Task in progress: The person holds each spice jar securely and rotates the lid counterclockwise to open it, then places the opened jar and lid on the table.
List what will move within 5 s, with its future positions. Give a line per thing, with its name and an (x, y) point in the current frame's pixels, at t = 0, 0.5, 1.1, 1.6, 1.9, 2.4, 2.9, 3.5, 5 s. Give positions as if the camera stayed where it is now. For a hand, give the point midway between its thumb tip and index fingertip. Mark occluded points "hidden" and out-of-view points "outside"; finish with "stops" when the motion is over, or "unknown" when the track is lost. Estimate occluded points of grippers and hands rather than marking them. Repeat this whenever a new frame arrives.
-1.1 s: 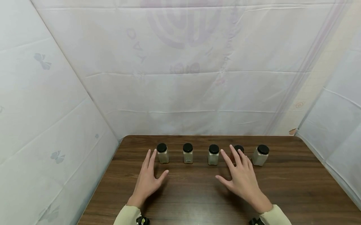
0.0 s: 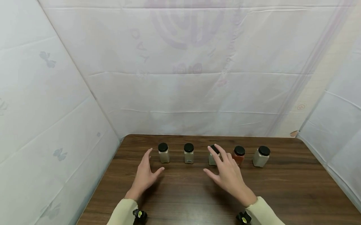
left hand: (153, 159) (153, 157) (153, 155) (153, 154) (155, 154) (156, 154) (156, 153) (158, 154) (159, 155)
right hand: (201, 159) (189, 157) (179, 156) (173, 155) (169, 154) (164, 153) (162, 150) (162, 149) (159, 148)

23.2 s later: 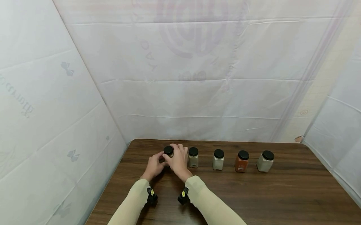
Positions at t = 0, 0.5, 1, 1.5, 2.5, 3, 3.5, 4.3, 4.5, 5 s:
black spice jar lid: (169, 150) (168, 150) (168, 150) (168, 149) (170, 149) (172, 152) (173, 154) (174, 157) stops
right hand: (162, 150) (162, 149) (162, 149) (161, 149) (164, 148) (166, 151) (166, 154) (167, 157) stops

